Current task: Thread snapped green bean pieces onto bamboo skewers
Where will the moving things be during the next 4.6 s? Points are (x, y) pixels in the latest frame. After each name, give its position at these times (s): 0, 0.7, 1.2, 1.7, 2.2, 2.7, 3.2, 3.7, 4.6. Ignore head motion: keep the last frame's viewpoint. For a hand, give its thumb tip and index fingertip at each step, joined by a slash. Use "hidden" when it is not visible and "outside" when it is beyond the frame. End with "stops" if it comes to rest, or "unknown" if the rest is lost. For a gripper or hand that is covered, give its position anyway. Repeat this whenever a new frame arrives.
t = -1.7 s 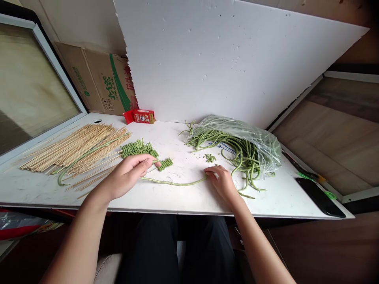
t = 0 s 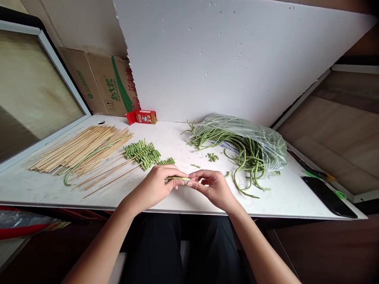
long green bean: (181, 180) (184, 187) (187, 187) (176, 184) (177, 185) (180, 184) (184, 186) (176, 188) (179, 187)
short green bean piece: hidden hidden (196, 191) (199, 171) (196, 170) stops
short green bean piece: hidden hidden hidden hidden hidden hidden hidden (204, 175) (195, 172)
left hand: (185, 180)/(190, 178) (186, 188)/(190, 195) (177, 188)/(181, 196) (173, 175)/(174, 181) (172, 170)/(175, 176) (183, 184)/(188, 182) (185, 186)/(189, 191) (170, 173)/(170, 176) (173, 170)/(179, 172)
right hand: (187, 184)/(187, 180) (191, 186)/(190, 189) (195, 188)/(195, 192) (199, 171)/(197, 169) (208, 166)/(204, 165) (188, 192)/(187, 183) (195, 186)/(190, 190) (202, 176)/(202, 177) (209, 167)/(206, 165)

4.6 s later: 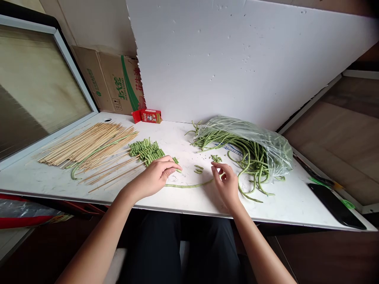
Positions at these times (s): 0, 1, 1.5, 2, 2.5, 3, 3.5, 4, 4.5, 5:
long green bean: (182, 186) (188, 181) (184, 189) (190, 185) (190, 184) (188, 185) (191, 184) (189, 185) (193, 186) (195, 185)
left hand: (177, 168)/(183, 171) (194, 184)/(194, 190) (191, 193)/(190, 202) (183, 181)/(183, 188) (186, 184)/(187, 189) (182, 176)/(189, 177) (193, 186)/(199, 169) (198, 191)/(197, 192) (189, 190)/(188, 193) (193, 200)/(190, 200)
right hand: (213, 168)/(210, 165) (196, 186)/(195, 182) (197, 191)/(194, 195) (213, 170)/(210, 169) (198, 173)/(196, 174) (209, 166)/(206, 164) (194, 191)/(194, 182) (199, 187)/(197, 188) (207, 175)/(204, 173) (204, 175)/(204, 172)

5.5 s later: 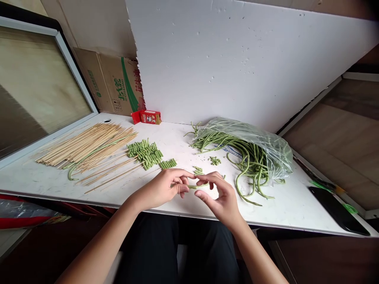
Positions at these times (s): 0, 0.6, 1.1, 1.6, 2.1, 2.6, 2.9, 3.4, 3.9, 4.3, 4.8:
long green bean: (192, 187) (192, 185) (185, 191) (192, 186) (190, 194) (189, 190) (190, 189) (189, 190) (196, 188) (188, 186) (189, 183)
left hand: (190, 187)/(197, 179) (195, 189)/(193, 188) (197, 198)/(195, 200) (186, 210)/(185, 214) (187, 216)/(178, 223) (186, 192)/(181, 198) (187, 192)/(185, 193) (191, 194)/(193, 173) (197, 191)/(194, 193) (198, 202)/(194, 206) (195, 212)/(189, 213)
right hand: (196, 191)/(197, 177) (201, 188)/(200, 185) (197, 194)/(196, 195) (208, 175)/(203, 171) (195, 180)/(196, 181) (198, 179)/(197, 177) (196, 172)/(198, 173) (188, 195)/(185, 189) (201, 192)/(199, 185) (198, 194)/(198, 201) (211, 175)/(204, 170)

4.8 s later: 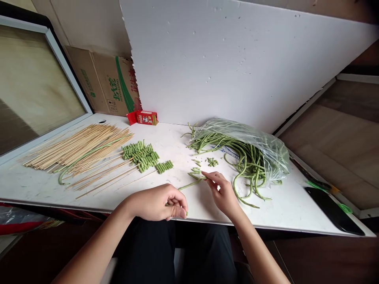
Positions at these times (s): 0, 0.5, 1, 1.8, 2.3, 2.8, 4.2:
long green bean: (185, 187) (161, 190) (162, 181) (189, 191) (183, 193) (180, 196) (173, 195)
left hand: (190, 217)/(184, 219) (162, 183)/(160, 188) (181, 179)/(180, 183) (190, 190)/(193, 181) (195, 199)/(192, 199) (193, 201)/(191, 208) (180, 200)/(191, 196)
right hand: (207, 178)/(201, 172) (202, 181)/(198, 177) (195, 180)/(196, 179) (192, 194)/(189, 189) (195, 195)/(192, 191) (196, 199)/(195, 203) (196, 181)/(197, 177)

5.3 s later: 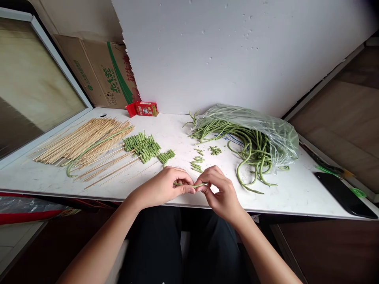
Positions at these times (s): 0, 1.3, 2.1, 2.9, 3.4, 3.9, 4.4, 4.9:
long green bean: (185, 185) (174, 186) (173, 174) (188, 180) (187, 181) (180, 189) (179, 197) (173, 174)
left hand: (198, 191)/(194, 192) (193, 193)/(193, 202) (187, 178)/(191, 177) (190, 182)/(196, 170) (195, 184)/(194, 185) (198, 198)/(190, 204) (197, 210)/(191, 216) (189, 174)/(191, 178)
right hand: (198, 184)/(196, 187) (200, 194)/(197, 196) (206, 169)/(206, 162) (198, 180)/(196, 176) (196, 183)/(195, 183) (194, 194)/(193, 195) (195, 201)/(194, 206) (202, 175)/(196, 170)

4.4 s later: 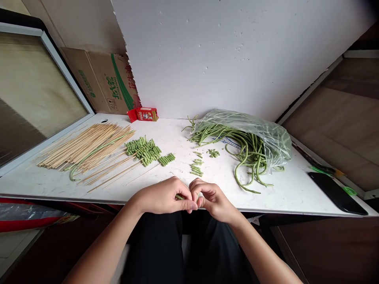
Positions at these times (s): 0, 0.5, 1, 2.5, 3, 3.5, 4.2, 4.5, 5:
long green bean: (181, 197) (174, 175) (179, 170) (186, 199) (192, 189) (197, 155) hidden hidden hidden
slender green bean: hidden hidden hidden (210, 162) (222, 158) (226, 158) (204, 174) (195, 180) (193, 182)
left hand: (198, 209)/(193, 214) (189, 175)/(191, 179) (179, 171)/(188, 165) (180, 186)/(173, 175) (191, 192)/(188, 193) (196, 155)/(196, 156) (204, 181)/(205, 170) (193, 179)/(195, 178) (196, 182)/(197, 184)
right hand: (196, 199)/(194, 205) (201, 177)/(195, 172) (199, 173)/(196, 171) (220, 167)/(221, 166) (232, 163)/(232, 162) (236, 162)/(235, 161) (209, 175)/(209, 172) (198, 183)/(199, 178) (199, 183)/(199, 182)

